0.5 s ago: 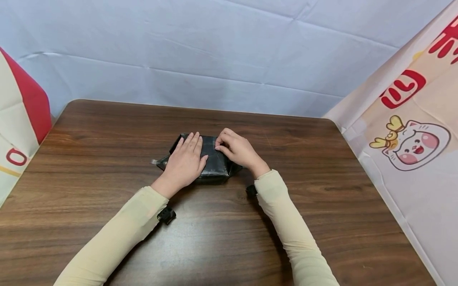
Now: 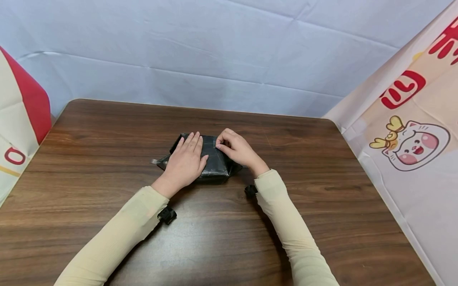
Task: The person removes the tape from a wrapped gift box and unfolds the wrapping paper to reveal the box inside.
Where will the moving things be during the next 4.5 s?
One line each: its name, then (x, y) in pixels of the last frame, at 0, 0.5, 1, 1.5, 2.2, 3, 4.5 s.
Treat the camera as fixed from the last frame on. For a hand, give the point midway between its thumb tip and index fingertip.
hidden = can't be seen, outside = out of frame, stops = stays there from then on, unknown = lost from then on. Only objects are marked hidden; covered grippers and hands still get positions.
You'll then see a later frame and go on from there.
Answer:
clear tape strip: (215, 145) (215, 145) (215, 144) (216, 142) (217, 139) (217, 135) (219, 127)
right hand: (222, 146) (221, 147) (222, 145) (221, 140) (221, 137) (221, 133) (226, 143)

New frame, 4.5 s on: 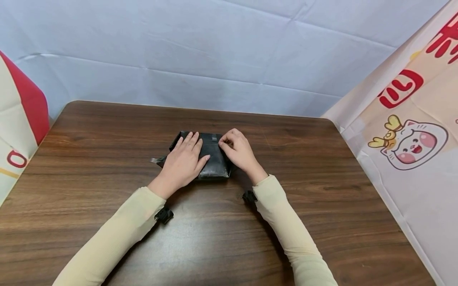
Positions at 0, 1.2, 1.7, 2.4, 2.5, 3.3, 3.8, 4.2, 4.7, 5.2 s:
black wrapping paper: (203, 157) (200, 182) (199, 188) (201, 186) (201, 185) (200, 184) (201, 182) (202, 180) stops
left hand: (211, 149) (206, 222) (188, 222) (188, 211) (188, 210) (177, 173) (177, 153) (180, 138) (180, 132) (179, 130)
right hand: (225, 143) (231, 217) (231, 219) (235, 204) (234, 204) (234, 169) (234, 152) (234, 139) (232, 132) (229, 131)

